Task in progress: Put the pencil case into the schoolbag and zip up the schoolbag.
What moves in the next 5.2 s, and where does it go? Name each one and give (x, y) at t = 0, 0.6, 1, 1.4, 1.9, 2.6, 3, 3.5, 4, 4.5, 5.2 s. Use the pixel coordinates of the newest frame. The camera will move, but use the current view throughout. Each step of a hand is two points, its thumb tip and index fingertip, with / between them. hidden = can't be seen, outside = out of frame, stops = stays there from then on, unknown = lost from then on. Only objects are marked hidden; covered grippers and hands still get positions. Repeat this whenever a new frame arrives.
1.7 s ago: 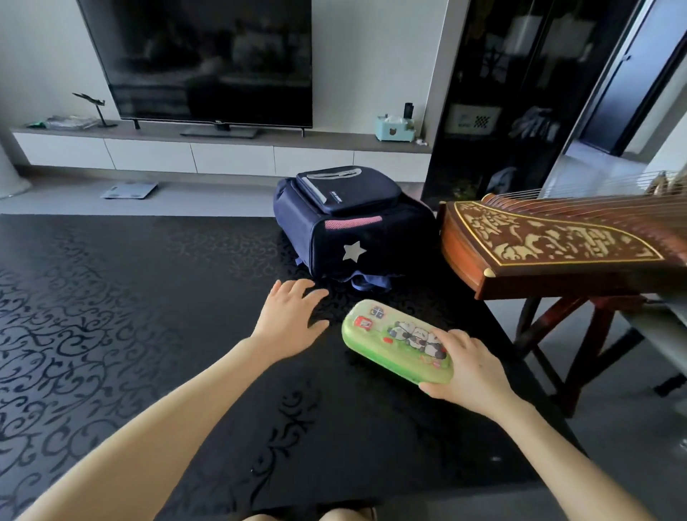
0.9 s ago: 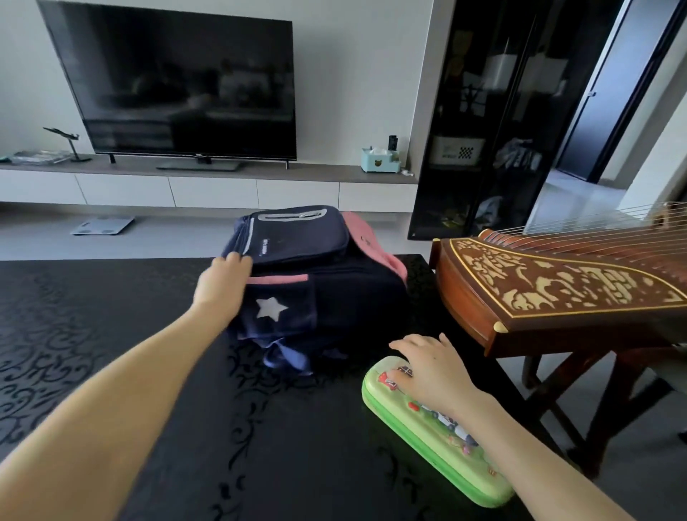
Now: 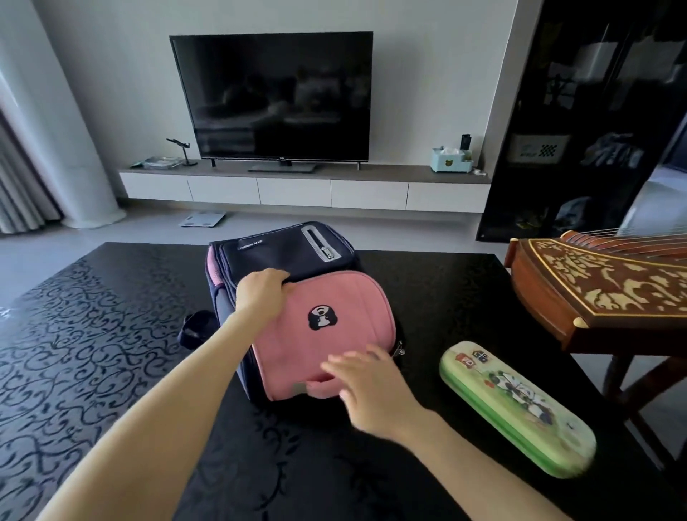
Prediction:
navy and pink schoolbag: (301, 312) (352, 419) (359, 422) (356, 413) (359, 418) (379, 424) (381, 433) (377, 427) (379, 421) (383, 426) (380, 439)
green pencil case: (517, 408) (517, 408) (517, 408) (517, 408) (517, 408) (517, 408) (517, 408) (517, 408) (525, 415) (550, 380) (480, 403)
left hand: (288, 280)/(286, 271) (314, 351)/(319, 348) (328, 359)/(329, 360) (330, 365)/(329, 356) (324, 358)/(319, 356) (370, 413)/(357, 423) (284, 414)/(262, 419) (310, 367)/(320, 335) (338, 349)/(328, 339) (324, 296)/(311, 322) (339, 293)/(315, 327)
right hand: (344, 386)/(322, 357) (435, 345)/(416, 307) (436, 328)/(425, 308) (428, 323)/(412, 302) (459, 366)/(463, 376) (410, 371)/(392, 344) (403, 387)/(390, 374) (446, 373)/(436, 345) (509, 441)/(535, 443) (593, 456)/(617, 403) (466, 377)/(480, 383)

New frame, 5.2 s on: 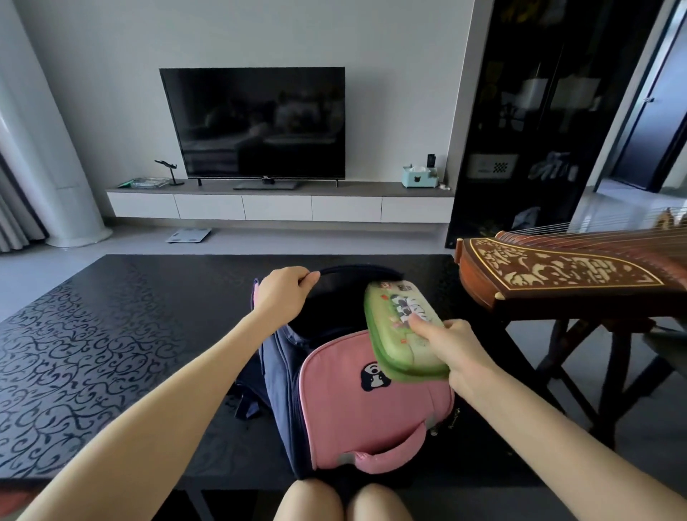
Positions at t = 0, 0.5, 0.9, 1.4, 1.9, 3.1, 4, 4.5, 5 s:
navy and pink schoolbag: (346, 367) (346, 370) (343, 363) (335, 357) stops
green pencil case: (405, 329) (319, 322) (333, 309) (317, 305) (301, 296) (283, 294) hidden hidden hidden
left hand: (315, 269)/(298, 293) (318, 285)/(300, 306) (315, 282)/(296, 305) (307, 316)/(301, 305) (285, 283)/(274, 299) (282, 309)/(281, 308) (327, 324)/(326, 313) (257, 339)/(254, 334) (263, 334)/(249, 334)
right hand: (397, 315)/(412, 326) (320, 353)/(323, 323) (323, 346)/(333, 326) (301, 339)/(309, 321) (312, 337)/(311, 312) (343, 311)/(358, 301) (382, 308)/(379, 285) (311, 336)/(310, 317) (302, 336)/(299, 315)

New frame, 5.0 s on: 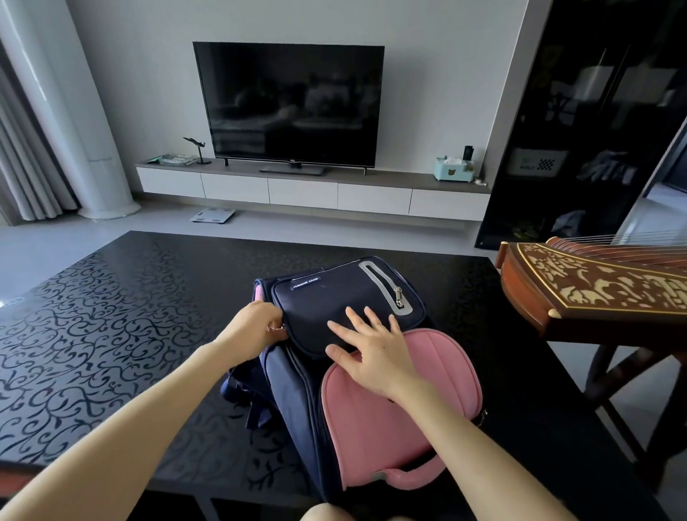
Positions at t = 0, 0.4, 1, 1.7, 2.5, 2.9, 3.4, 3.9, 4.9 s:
navy and pink schoolbag: (363, 368) (363, 369) (363, 369) (362, 371) (364, 359) (367, 375) (365, 381) (362, 377) (409, 328)
left hand: (285, 335)/(270, 334) (284, 331)/(272, 325) (277, 331)/(262, 346) (318, 337)/(304, 357) (282, 320)/(319, 305) (352, 341)/(358, 326) (339, 347)/(346, 336) (298, 357)/(304, 331) (328, 301)/(320, 328)
right hand: (331, 347)/(327, 318) (336, 337)/(332, 314) (332, 344)/(330, 318) (333, 340)/(332, 348) (372, 332)/(387, 341) (375, 351)/(388, 365) (426, 300)/(434, 304) (433, 401)/(447, 399) (456, 284)/(488, 240)

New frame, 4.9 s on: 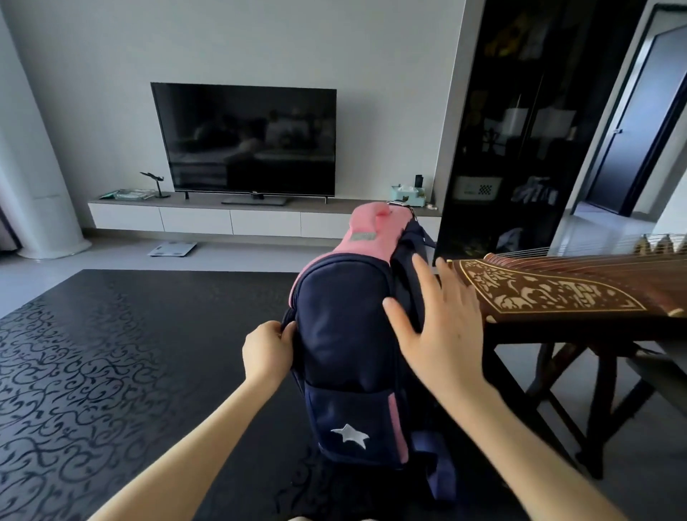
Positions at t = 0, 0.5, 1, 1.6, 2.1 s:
navy and pink schoolbag: (360, 338) (412, 291) (437, 269) (427, 267) (428, 269)
left hand: (289, 322)/(282, 347) (364, 319)/(372, 305) (394, 273)/(395, 263) (388, 278)/(381, 266) (386, 283)/(393, 251)
right hand: (390, 297)/(415, 259) (425, 302)/(466, 257) (455, 277)/(492, 247) (452, 273)/(492, 245) (431, 274)/(467, 260)

